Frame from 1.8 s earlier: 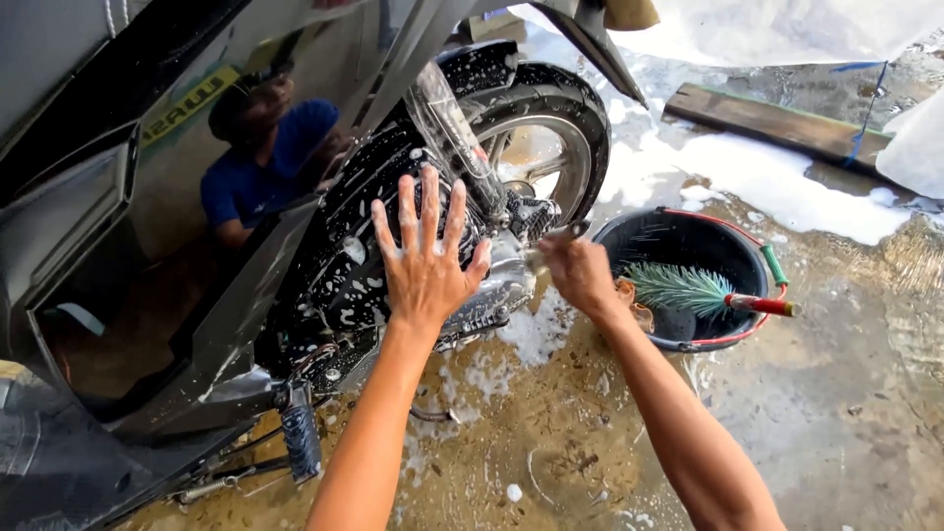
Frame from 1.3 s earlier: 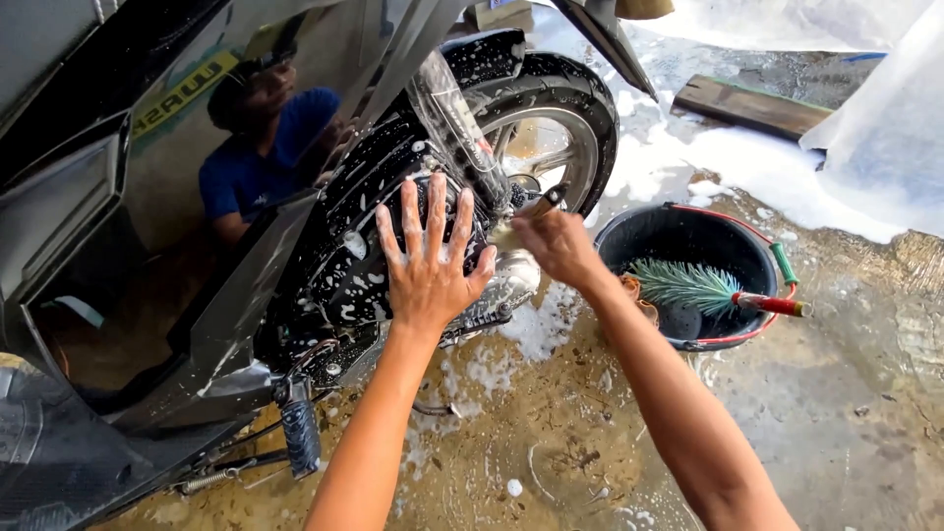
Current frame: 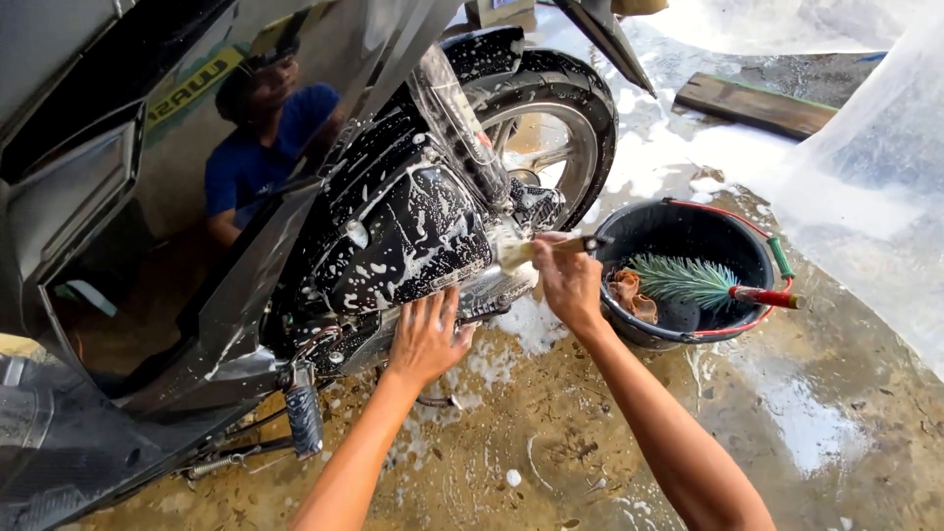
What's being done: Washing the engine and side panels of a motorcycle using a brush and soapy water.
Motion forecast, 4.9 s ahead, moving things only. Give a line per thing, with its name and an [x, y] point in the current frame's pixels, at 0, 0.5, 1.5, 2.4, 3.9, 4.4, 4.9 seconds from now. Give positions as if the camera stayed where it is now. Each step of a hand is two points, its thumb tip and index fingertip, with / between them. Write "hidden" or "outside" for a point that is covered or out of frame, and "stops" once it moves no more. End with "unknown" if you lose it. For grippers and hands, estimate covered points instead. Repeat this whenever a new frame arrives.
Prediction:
wooden-handled paintbrush with black tip: [552, 248] [530, 265] [529, 220] [519, 211] [569, 237] [568, 259] [535, 276]
left hand: [473, 325]/[457, 284] [481, 319]/[466, 286] [478, 320]/[476, 285] [489, 321]/[488, 277] [494, 323]/[491, 281] [493, 319]/[489, 276] [491, 321]/[482, 278]
right hand: [536, 239]/[534, 237] [516, 261]/[512, 259] [521, 226]/[516, 231] [498, 220]/[504, 225] [548, 231]/[547, 229] [549, 257]/[549, 259] [511, 268]/[506, 267]

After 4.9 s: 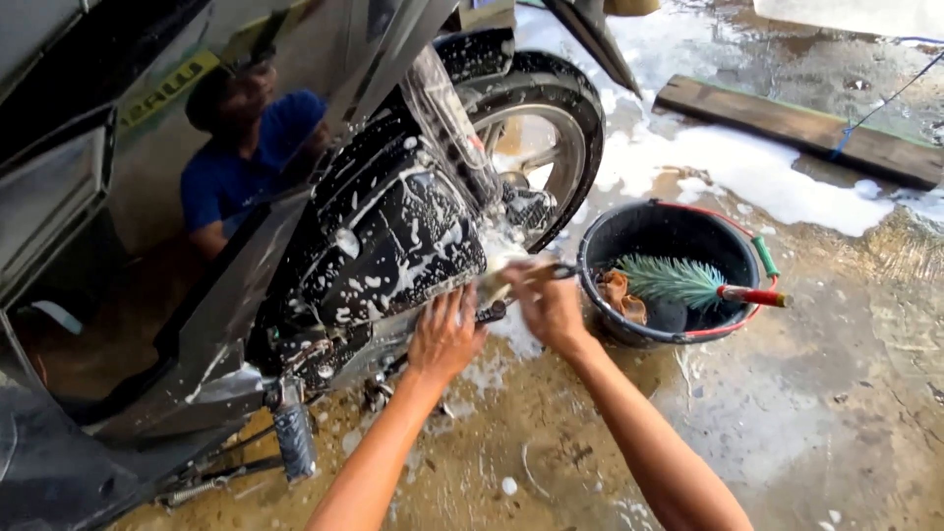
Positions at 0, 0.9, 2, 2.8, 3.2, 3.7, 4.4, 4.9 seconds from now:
wooden-handled paintbrush with black tip: [528, 276] [562, 244] [534, 283] [557, 301] [552, 303] [472, 358] [467, 370] [502, 365]
left hand: [482, 322]/[472, 279] [472, 322]/[465, 281] [471, 319]/[463, 283] [454, 326]/[468, 290] [420, 338]/[428, 301] [411, 349]/[408, 313] [389, 360]/[384, 322] [383, 362]/[366, 327]
right hand: [503, 268]/[498, 267] [550, 238]/[549, 232] [513, 285]/[511, 279] [549, 295]/[549, 288] [551, 299]/[551, 289] [447, 350]/[455, 341] [427, 367]/[434, 352] [468, 359]/[463, 353]

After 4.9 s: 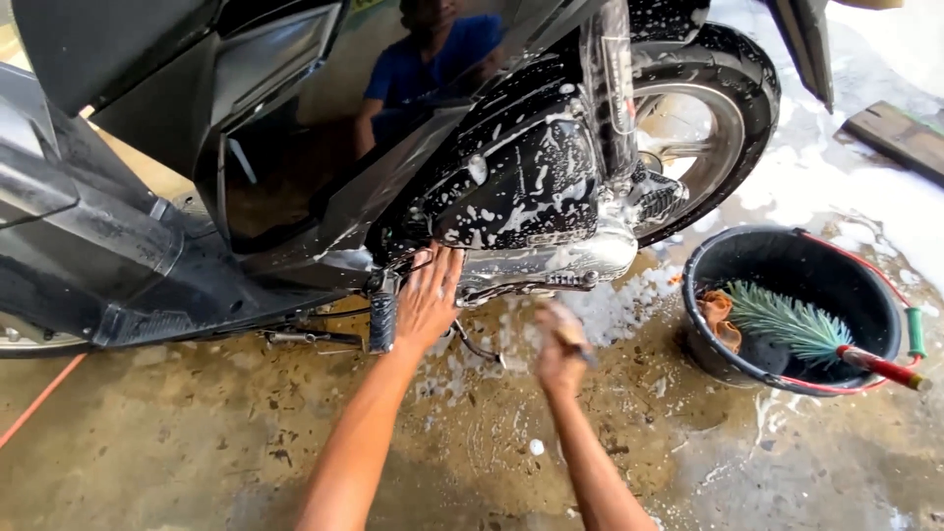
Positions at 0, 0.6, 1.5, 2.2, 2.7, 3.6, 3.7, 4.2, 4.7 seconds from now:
wooden-handled paintbrush with black tip: [566, 332] [487, 282] [518, 275] [526, 282] [449, 294] [521, 311] [491, 307] [452, 308] [503, 301]
left hand: [460, 289]/[458, 252] [461, 289]/[452, 245] [459, 284]/[443, 240] [451, 289]/[459, 258] [436, 284]/[442, 248] [456, 303]/[456, 257] [456, 300]/[452, 253] [440, 302]/[422, 257] [454, 307]/[441, 253]
right hand: [536, 314]/[534, 308] [470, 280]/[471, 271] [504, 260]/[503, 261] [512, 268]/[515, 268] [428, 282]/[429, 283] [509, 285]/[520, 276] [469, 288]/[471, 286] [432, 299]/[432, 299] [487, 283]/[494, 270]

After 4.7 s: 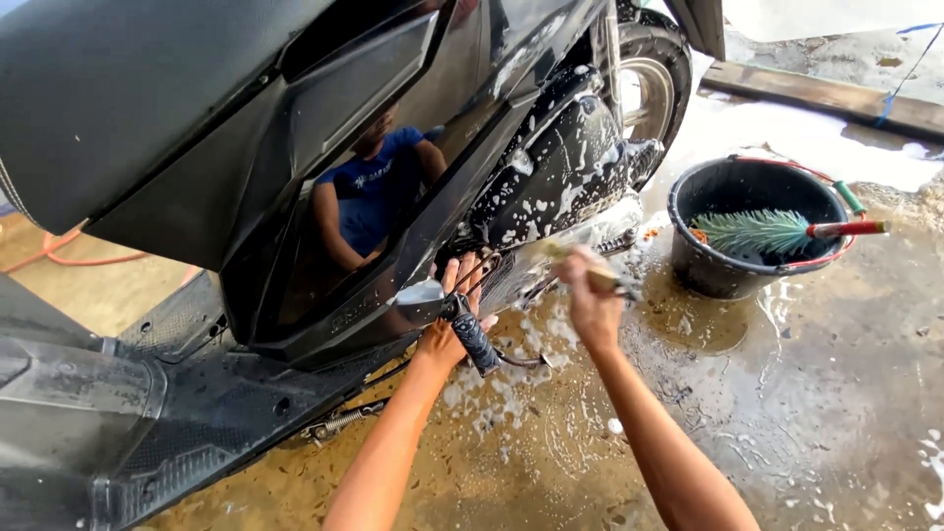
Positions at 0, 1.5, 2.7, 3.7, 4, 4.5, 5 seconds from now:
wooden-handled paintbrush with black tip: [586, 270] [557, 259] [521, 318] [546, 285] [573, 272] [526, 299] [519, 314]
left hand: [503, 319]/[484, 265] [501, 315]/[480, 265] [476, 289]/[474, 239] [468, 285]/[475, 250] [483, 316]/[475, 258] [496, 352]/[470, 264] [469, 302]/[469, 260]
right hand: [566, 259]/[560, 248] [539, 248]/[535, 247] [501, 319]/[501, 309] [524, 295]/[518, 285] [559, 268]/[555, 260] [510, 300]/[504, 282] [513, 326]/[500, 316]

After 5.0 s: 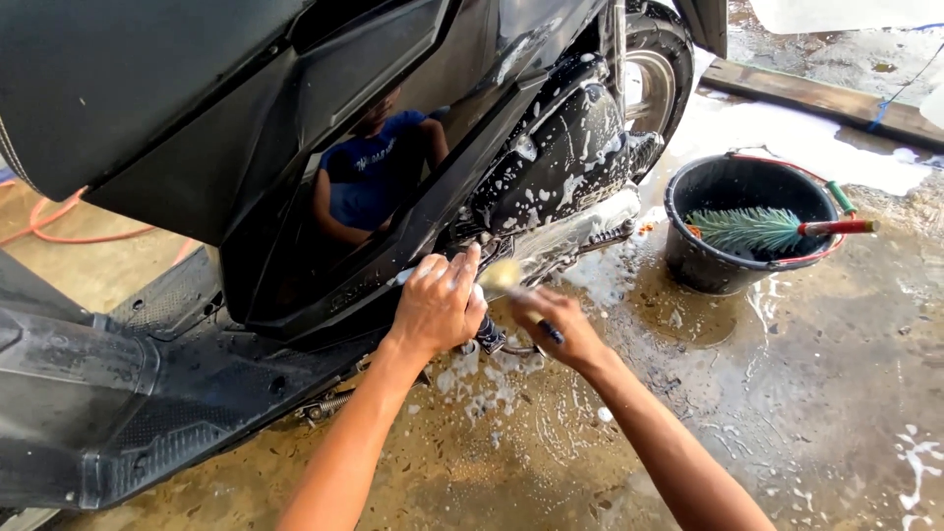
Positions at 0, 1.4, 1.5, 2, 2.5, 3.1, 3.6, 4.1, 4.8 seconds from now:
wooden-handled paintbrush with black tip: [524, 302] [599, 293] [586, 296] [588, 298] [593, 296] [587, 305] [535, 331] [503, 343] [510, 337]
black ribbed folding footpeg: [487, 333] [487, 333] [487, 333] [487, 333] [476, 322] [489, 284] [499, 255] [485, 273] [485, 273]
left hand: [474, 288]/[476, 245] [506, 351]/[475, 263] [509, 351]/[477, 265] [490, 351]/[482, 274] [468, 327]/[474, 274] [524, 261]/[482, 204] [500, 280]/[485, 229] [434, 339]/[448, 308] [444, 375]/[425, 322]
right hand: [517, 314]/[505, 303] [594, 277]/[585, 270] [574, 283]/[567, 277] [573, 282]/[570, 278] [583, 285]/[585, 274] [573, 292]/[572, 282] [516, 321]/[519, 305] [482, 332]/[482, 316] [487, 321]/[488, 304]

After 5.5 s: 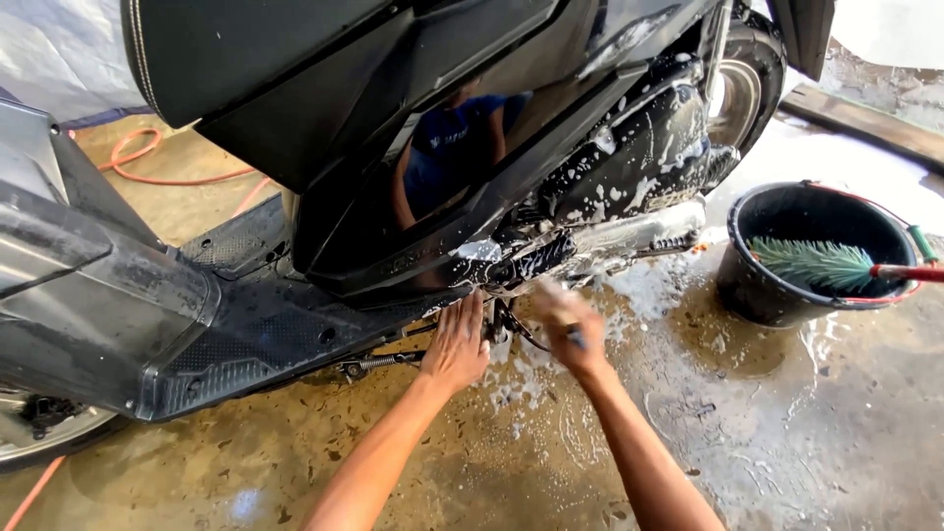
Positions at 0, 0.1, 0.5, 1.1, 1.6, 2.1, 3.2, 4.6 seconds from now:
wooden-handled paintbrush with black tip: [561, 313] [604, 278] [592, 287] [547, 324] [553, 320] [600, 285] [603, 285] [580, 295]
right hand: [559, 296]/[557, 306] [590, 273]/[595, 261] [571, 278]/[571, 264] [550, 325]/[538, 306] [544, 321]/[539, 302] [573, 271]/[570, 262] [578, 267]/[578, 250] [553, 283]/[554, 289]

